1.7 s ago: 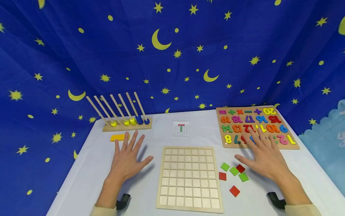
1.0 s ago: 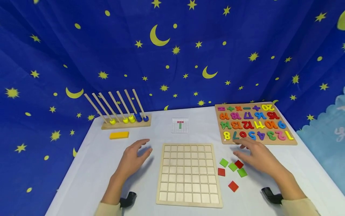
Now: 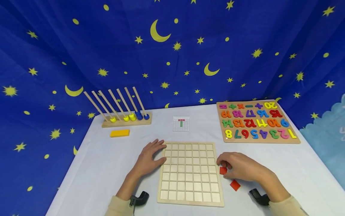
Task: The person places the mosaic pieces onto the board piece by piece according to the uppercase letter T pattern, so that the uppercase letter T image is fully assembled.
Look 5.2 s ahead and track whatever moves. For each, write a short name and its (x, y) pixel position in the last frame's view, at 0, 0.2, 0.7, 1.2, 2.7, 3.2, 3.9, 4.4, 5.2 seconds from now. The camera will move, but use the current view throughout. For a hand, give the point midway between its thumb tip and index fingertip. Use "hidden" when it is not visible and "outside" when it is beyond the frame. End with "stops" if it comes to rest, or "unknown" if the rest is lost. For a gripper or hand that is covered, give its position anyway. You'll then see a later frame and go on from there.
red square mosaic tile: (223, 171) (224, 171) (223, 166) (219, 162) (196, 154) (190, 154) (182, 152) stops
right hand: (219, 172) (221, 172) (220, 169) (215, 165) (192, 156) (186, 155) (178, 154) (179, 155) (199, 150)

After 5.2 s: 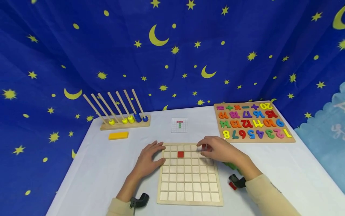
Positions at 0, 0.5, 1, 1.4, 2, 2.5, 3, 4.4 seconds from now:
red square mosaic tile: (239, 163) (239, 163) (238, 162) (239, 159) (236, 155) (233, 153) (226, 153) (200, 153)
right hand: (198, 151) (219, 151) (233, 158) (236, 159) (233, 157) (231, 155) (224, 155) (196, 155)

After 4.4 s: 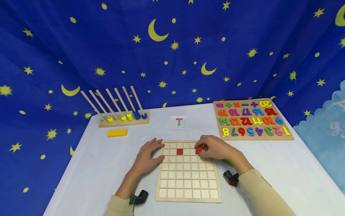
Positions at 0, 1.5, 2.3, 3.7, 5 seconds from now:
red square mosaic tile: (199, 150) (187, 152) stops
red square mosaic tile: (233, 184) (233, 184) (233, 184) (229, 175) (226, 164)
right hand: (195, 152) (188, 153) (201, 154) (224, 175) (223, 167)

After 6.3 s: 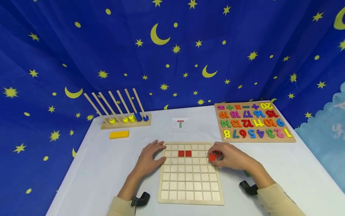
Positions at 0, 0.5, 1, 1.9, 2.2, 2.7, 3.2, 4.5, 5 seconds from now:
red square mosaic tile: (212, 158) (206, 155) (200, 154) (195, 153) stops
right hand: (209, 160) (203, 157) (197, 156) (192, 155) (193, 155) (198, 153) (213, 155) (225, 160) (224, 160)

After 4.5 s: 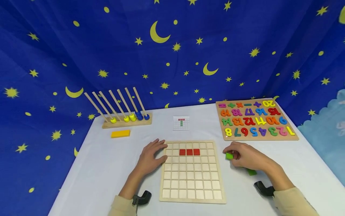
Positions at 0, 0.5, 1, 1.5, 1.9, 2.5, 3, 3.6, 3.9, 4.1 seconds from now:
green square mosaic tile: (229, 156) (230, 155) (230, 155) (226, 152) (221, 150) (211, 153) (203, 155) (194, 156) (190, 156) (189, 158)
right hand: (227, 159) (226, 158) (225, 158) (221, 154) (217, 153) (207, 156) (199, 157) (189, 158) (186, 160) (185, 162)

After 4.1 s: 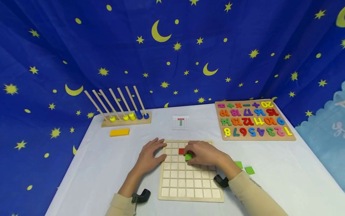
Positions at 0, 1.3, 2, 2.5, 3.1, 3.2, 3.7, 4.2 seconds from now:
green square mosaic tile: (238, 164) (238, 164) (238, 164) (238, 164) (238, 164) (238, 165) (235, 158) (233, 150)
right hand: (184, 161) (188, 159) (201, 157) (212, 156) (230, 163) (232, 163) (232, 159) (230, 152)

